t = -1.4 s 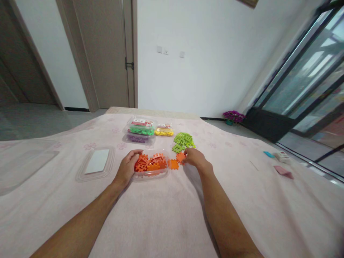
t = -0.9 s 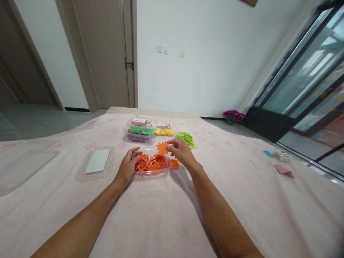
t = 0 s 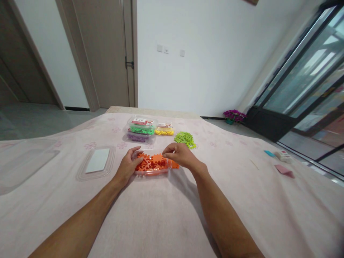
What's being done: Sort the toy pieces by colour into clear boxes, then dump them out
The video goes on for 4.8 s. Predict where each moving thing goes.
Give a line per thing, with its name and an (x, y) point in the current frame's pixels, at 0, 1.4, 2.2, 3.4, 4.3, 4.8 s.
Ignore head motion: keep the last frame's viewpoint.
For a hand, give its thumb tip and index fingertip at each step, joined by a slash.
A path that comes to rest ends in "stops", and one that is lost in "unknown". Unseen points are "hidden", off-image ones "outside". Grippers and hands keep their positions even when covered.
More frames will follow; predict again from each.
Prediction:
orange ring piece: (184, 154) (184, 154) (181, 155) (174, 158) hidden hidden
orange square piece: (175, 164) (175, 164) (175, 164) (174, 163) (157, 155) (155, 158)
right hand: (165, 155)/(163, 156) (159, 159)/(160, 160) (183, 161)/(185, 157) (176, 165)/(175, 157) (167, 154)/(161, 153) (163, 161)/(159, 161)

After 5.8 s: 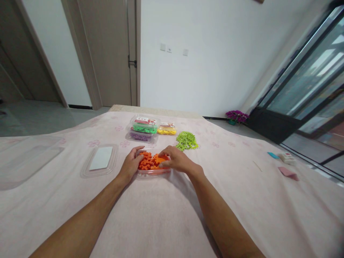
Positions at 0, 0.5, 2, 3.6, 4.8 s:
clear lid with label: (101, 160) (101, 160) (101, 160) (102, 159) (112, 155)
left hand: (144, 156)/(144, 147) (143, 157)/(143, 148) (145, 157)/(144, 148) (102, 156)/(90, 153) (114, 151)/(99, 139)
right hand: (160, 165)/(159, 158) (164, 165)/(162, 159) (161, 163)/(159, 156) (166, 156)/(163, 151) (171, 150)/(169, 147)

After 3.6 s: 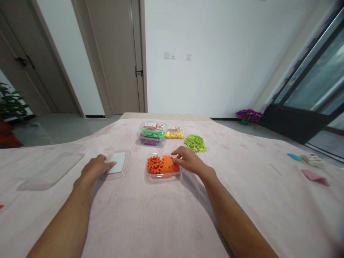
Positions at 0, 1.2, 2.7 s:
clear lid with label: (116, 163) (125, 160) (165, 162)
left hand: (116, 161)/(106, 158) (126, 156)/(113, 145) (153, 163)/(153, 161)
right hand: (175, 160)/(171, 155) (179, 154)/(177, 151) (177, 154)/(173, 152)

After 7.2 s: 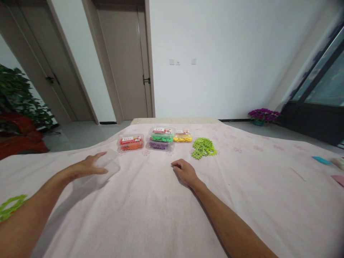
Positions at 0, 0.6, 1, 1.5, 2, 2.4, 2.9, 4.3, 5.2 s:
clear plastic box: (98, 170) (154, 175) (152, 174) (153, 168) (154, 156) (158, 161) (159, 162) (169, 167) (180, 180)
plain clear lid: (98, 178) (153, 183) (151, 181) (153, 176) (154, 166) (158, 169) (159, 171) (165, 174) (125, 170)
left hand: (111, 170)/(113, 156) (151, 183)/(162, 164) (147, 177)/(147, 152) (149, 165)/(147, 149) (157, 162)/(143, 144) (165, 164)/(149, 145) (165, 166)/(151, 147) (168, 175)/(163, 157) (171, 175)/(166, 160)
right hand: (176, 168)/(172, 165) (168, 180)/(165, 174) (164, 182)/(161, 177) (172, 174)/(166, 171) (169, 172)/(165, 166) (166, 169)/(162, 166) (173, 168)/(167, 166) (179, 157)/(176, 150) (204, 156)/(199, 151)

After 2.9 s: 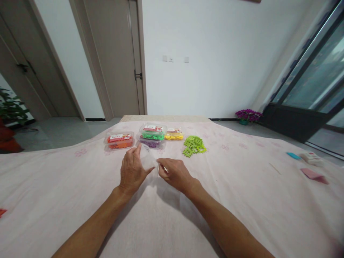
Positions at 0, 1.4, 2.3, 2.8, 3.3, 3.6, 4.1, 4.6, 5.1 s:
clear plastic box: (148, 161) (159, 165) (170, 178) (158, 172) (158, 169) (158, 171) (153, 170) (155, 170) (158, 171)
plain clear lid: (149, 169) (155, 172) (111, 170) stops
pile of lime green pieces: (194, 145) (194, 145) (194, 145) (193, 146) (191, 148) (190, 160) (191, 173) stops
left hand: (155, 165)/(141, 145) (158, 173)/(152, 155) (161, 174)/(157, 158) (156, 172)/(142, 153) (150, 175)/(139, 152) (151, 174)/(144, 153) (149, 169)/(140, 152) (151, 171)/(143, 152) (153, 176)/(148, 154)
right hand: (163, 166)/(158, 164) (169, 155)/(167, 147) (194, 153)/(189, 149) (198, 140)/(203, 137) (187, 139)/(187, 141) (185, 153)/(185, 149) (195, 153)/(192, 152) (196, 166)/(194, 162) (186, 152)/(186, 150)

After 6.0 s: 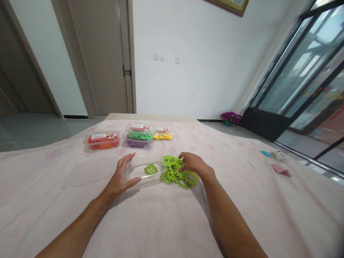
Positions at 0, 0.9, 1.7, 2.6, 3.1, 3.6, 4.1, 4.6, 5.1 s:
lime green solid gear piece: (184, 171) (175, 157) (139, 171) stops
lime green ring piece: hidden hidden (175, 162) (174, 152) (157, 161) (156, 158) (146, 169) stops
right hand: (181, 171)/(179, 159) (177, 155)/(179, 155) (176, 167)/(174, 155) (174, 150)/(177, 152) (158, 159)/(157, 159) (156, 153)/(155, 153) (167, 154)/(166, 150) (170, 163)/(169, 155) (171, 161)/(167, 155)

